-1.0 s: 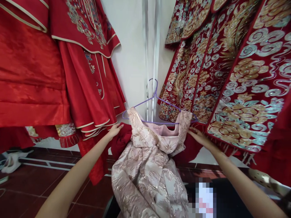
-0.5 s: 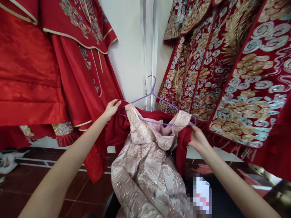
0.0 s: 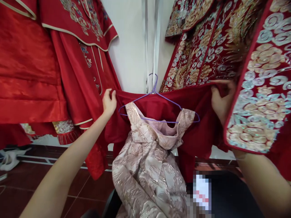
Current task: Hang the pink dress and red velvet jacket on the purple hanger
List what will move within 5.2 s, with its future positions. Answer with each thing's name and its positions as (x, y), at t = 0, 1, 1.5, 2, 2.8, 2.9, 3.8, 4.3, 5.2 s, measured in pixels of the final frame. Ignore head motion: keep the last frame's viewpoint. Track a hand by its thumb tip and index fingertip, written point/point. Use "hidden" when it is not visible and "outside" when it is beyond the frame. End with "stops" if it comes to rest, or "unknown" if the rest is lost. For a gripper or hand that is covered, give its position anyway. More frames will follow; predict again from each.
red velvet jacket: (161, 109) (160, 122) (158, 129) (157, 131) (157, 131) (157, 131) (156, 130) stops
left hand: (114, 92)/(114, 91) (147, 122)/(147, 116) (149, 120)/(149, 117) (149, 121)/(151, 118) (152, 120)/(152, 119) (152, 120)/(152, 119) (154, 122)/(154, 121) (146, 129)/(155, 131) (127, 127)/(130, 128)
right hand: (213, 89)/(212, 84) (156, 123)/(159, 125) (155, 120)/(155, 116) (156, 119)/(154, 116) (155, 119)/(156, 114) (155, 119)/(156, 113) (156, 126)/(158, 119) (154, 137)/(157, 134) (140, 137)/(139, 134)

